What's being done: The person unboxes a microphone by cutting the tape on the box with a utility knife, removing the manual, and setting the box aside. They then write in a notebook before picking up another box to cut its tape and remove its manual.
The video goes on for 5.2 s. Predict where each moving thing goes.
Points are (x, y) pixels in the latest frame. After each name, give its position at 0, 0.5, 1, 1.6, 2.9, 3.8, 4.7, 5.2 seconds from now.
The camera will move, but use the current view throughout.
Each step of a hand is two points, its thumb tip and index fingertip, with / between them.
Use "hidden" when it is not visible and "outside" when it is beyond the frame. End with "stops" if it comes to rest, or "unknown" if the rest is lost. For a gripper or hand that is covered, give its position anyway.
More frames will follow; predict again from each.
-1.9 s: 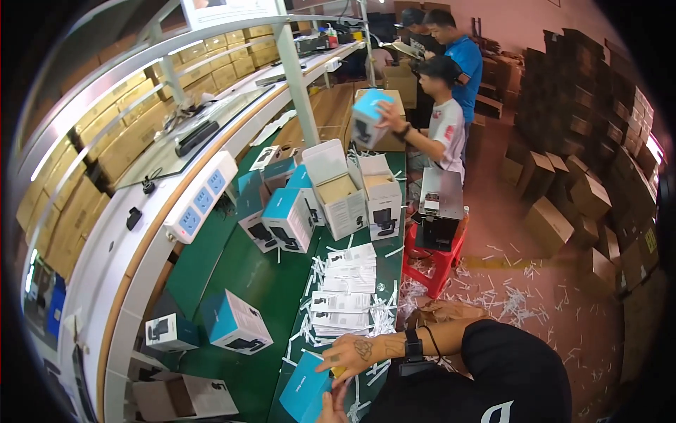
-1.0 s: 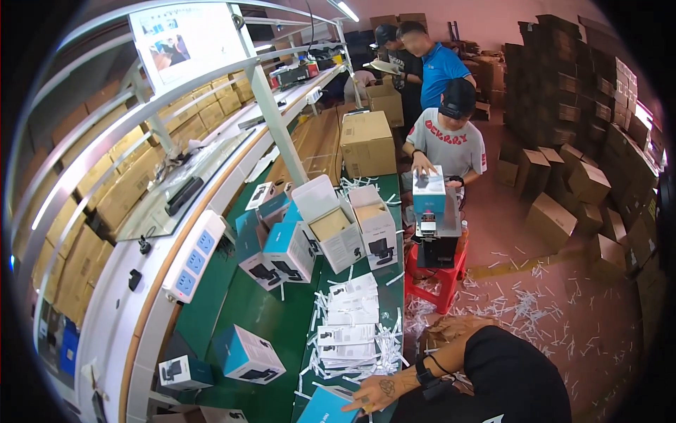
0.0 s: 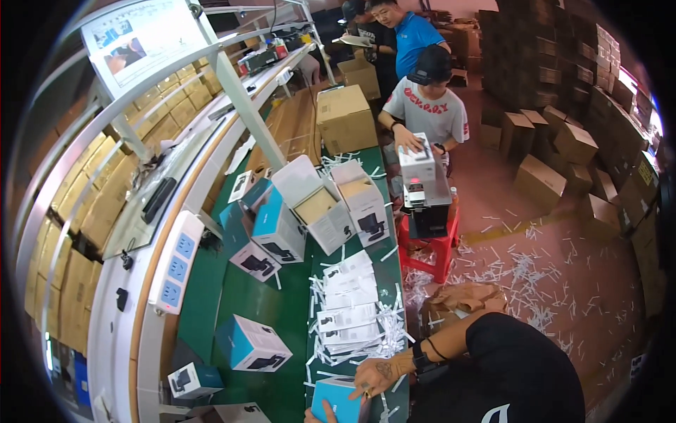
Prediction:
yellow utility knife: (367, 394) (384, 323) (372, 206) (302, 315) (365, 332) (337, 338) (362, 416) (350, 388)
teal and white microphone box: (338, 402) (282, 408) (257, 279) (261, 287) stops
teal and white microphone box: (364, 207) (364, 207) (356, 205) (369, 305) (341, 422) (345, 420) outside outside
white folded manual: hidden hidden hidden hidden (355, 342) (330, 362) hidden hidden
left hand: outside/(320, 403) outside/(243, 415) (264, 295)/(238, 283) (374, 346)/(334, 333) outside outside outside outside
right hand: (367, 404)/(350, 403) (385, 332)/(376, 323) (361, 212)/(361, 202) (312, 315)/(312, 311) (370, 335)/(363, 329) (322, 353)/(306, 328) outside (346, 409)/(342, 393)

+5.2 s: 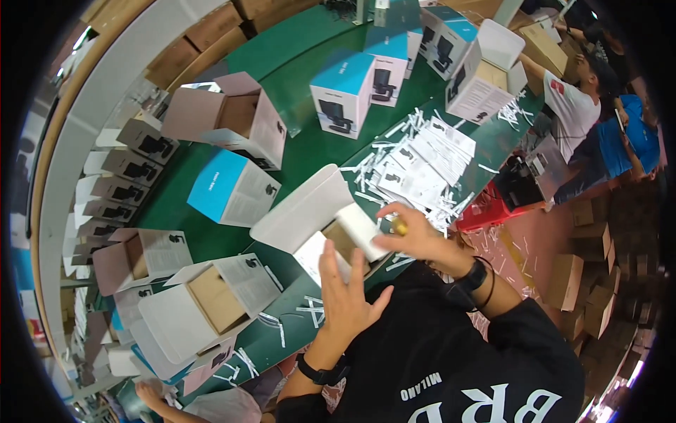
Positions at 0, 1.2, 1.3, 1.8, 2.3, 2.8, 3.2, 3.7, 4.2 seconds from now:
yellow utility knife: (399, 225) (399, 236) (401, 236) (411, 228) (422, 219) (333, 253) (294, 273) (355, 247) (357, 228)
teal and white microphone box: (333, 238) (344, 245) (344, 245) (345, 242) (341, 242) (338, 234) (327, 239) (325, 239) (353, 266)
left hand: (385, 283)/(356, 249) (388, 276)/(358, 242) (387, 277)/(359, 242) (388, 276)/(362, 240) (385, 274)/(372, 265) (389, 268)/(380, 265) (373, 281)/(363, 273) (379, 282)/(370, 267) (346, 264)/(341, 250)
right hand: (375, 242)/(382, 222) (399, 242)/(402, 237) (398, 241)/(402, 236) (386, 242)/(401, 236) (429, 236)/(424, 208) (333, 257)/(333, 248) (311, 276)/(309, 263) (345, 265)/(354, 250) (352, 255)/(353, 233)

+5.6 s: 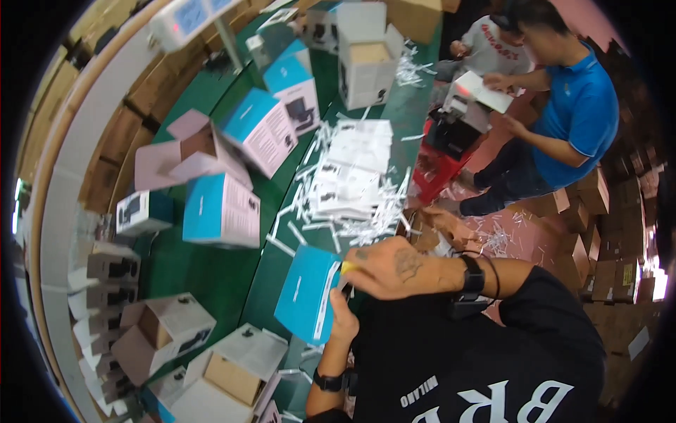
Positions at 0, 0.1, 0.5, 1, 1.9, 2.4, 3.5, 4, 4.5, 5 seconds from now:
yellow utility knife: (349, 269) (341, 274) (389, 275) (333, 261) (363, 268) (372, 269) (370, 288) (357, 235) (400, 210) (399, 199)
teal and white microphone box: (312, 296) (305, 297) (312, 290) (308, 282) (317, 302) (316, 298) (325, 283) (286, 264) (180, 233) hidden
white tape backing strip: (325, 301) (322, 310) (382, 314) hidden hidden hidden hidden hidden hidden hidden
left hand: (335, 298)/(338, 279) (326, 295)/(334, 273) (341, 299)/(345, 286) (328, 289)/(326, 283) (333, 340)/(296, 327) (335, 337)/(323, 315) (348, 312)/(322, 273) (304, 294)/(274, 256) (171, 230)/(145, 227) (174, 182)/(167, 185)
right hand: (345, 288)/(350, 277) (335, 287)/(349, 278) (385, 294)/(397, 280) (338, 289)/(313, 260) (361, 288)/(336, 270) (364, 287)/(342, 272) (362, 295)/(355, 287) (346, 247)/(343, 236) (402, 217)/(395, 202) (396, 201)/(394, 197)

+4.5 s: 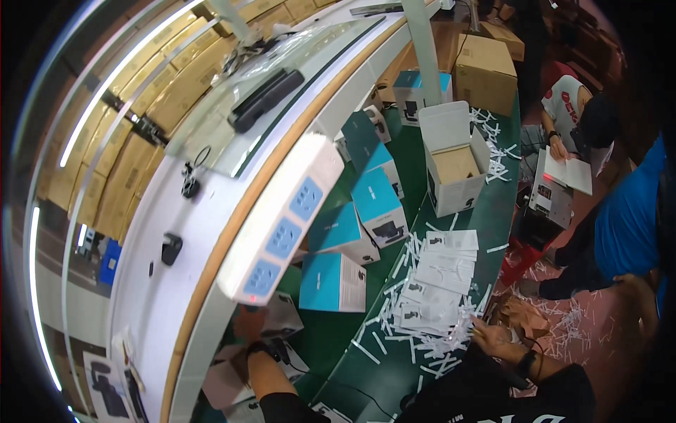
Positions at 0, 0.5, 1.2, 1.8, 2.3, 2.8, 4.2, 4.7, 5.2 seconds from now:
yellow utility knife: (474, 332) (476, 321) (435, 317) (436, 316) (467, 302) (379, 420) (412, 389) (416, 391) (406, 393)
teal and white microphone box: hidden hidden (332, 341) (377, 401) (373, 407) (357, 404) (369, 397) stops
white folded manual: hidden hidden (429, 304) (422, 302) (439, 301) (355, 422) hidden hidden hidden
left hand: (266, 314)/(241, 305) (271, 269)/(264, 269) (274, 370)/(272, 381) outside outside outside (418, 417)/(390, 397) (418, 415)/(385, 402) (416, 418)/(384, 403)
right hand: (474, 339)/(471, 324) (473, 325)/(472, 318) (436, 323)/(435, 317) (436, 324)/(434, 316) (454, 314)/(455, 289) outside/(374, 421) (412, 396)/(410, 384) (421, 396)/(412, 387) (404, 400)/(404, 390)

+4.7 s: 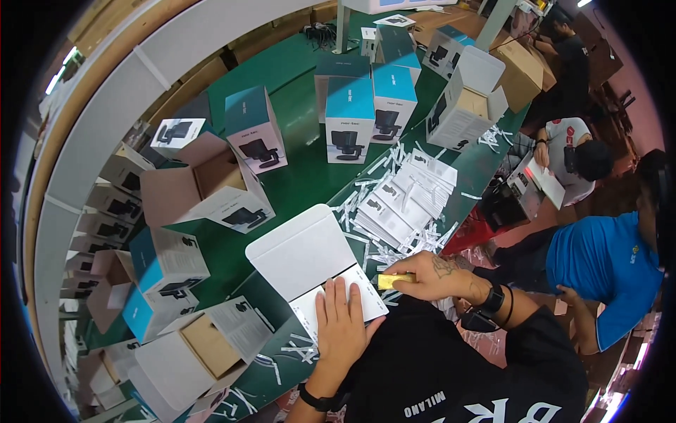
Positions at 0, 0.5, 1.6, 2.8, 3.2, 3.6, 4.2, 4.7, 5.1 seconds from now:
yellow utility knife: (393, 280) (381, 280) (314, 317) (347, 220) (382, 342) (383, 340) (389, 354) (363, 335) (353, 338)
teal and white microphone box: (325, 288) (325, 289) (315, 301) (309, 294) (319, 322) (330, 316) (323, 321) (310, 320) (307, 323)
white tape backing strip: hidden hidden hidden hidden (331, 336) (336, 336) (339, 336) (326, 338) (346, 376)
left hand: (381, 320)/(352, 287) (379, 323)/(350, 290) (366, 333)/(362, 316) (352, 340)/(358, 321) (340, 339)/(340, 320) (352, 334)/(358, 319) (350, 340)/(356, 330) (343, 335)/(347, 321) (338, 339)/(345, 326)
right hand: (399, 288)/(387, 276) (376, 290)/(378, 277) (315, 317)/(317, 307) (339, 239)/(338, 196) (376, 348)/(353, 319) (386, 349)/(386, 329) (378, 352)/(382, 340) (357, 342)/(366, 330) (381, 367)/(387, 367)

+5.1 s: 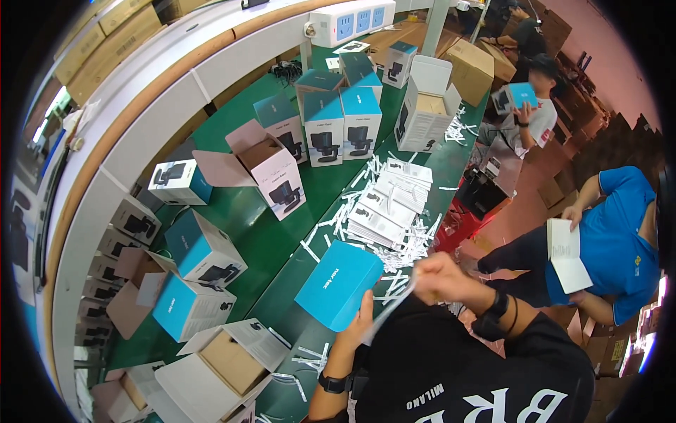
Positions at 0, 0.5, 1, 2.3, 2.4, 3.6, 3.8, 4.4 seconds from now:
yellow utility knife: (384, 277) (374, 277) (365, 299) (380, 277) (372, 286) (351, 279) (354, 297) (357, 303)
teal and white microphone box: (339, 286) (328, 294) (321, 300) (324, 295) (316, 304) (314, 301) (322, 309) (321, 316)
left hand: (369, 293)/(372, 281) (354, 305)/(354, 294) (341, 365)/(322, 345) (360, 306)/(318, 287) (361, 303)/(318, 280) (350, 302)/(304, 276) (347, 326)/(313, 286) (329, 349)/(312, 307)
right hand: (416, 282)/(420, 290) (371, 300)/(364, 271) (356, 308)/(349, 292) (371, 281)/(357, 278) (361, 290)/(350, 290) (346, 297)/(311, 267) (356, 308)/(313, 284) (364, 307)/(323, 290)

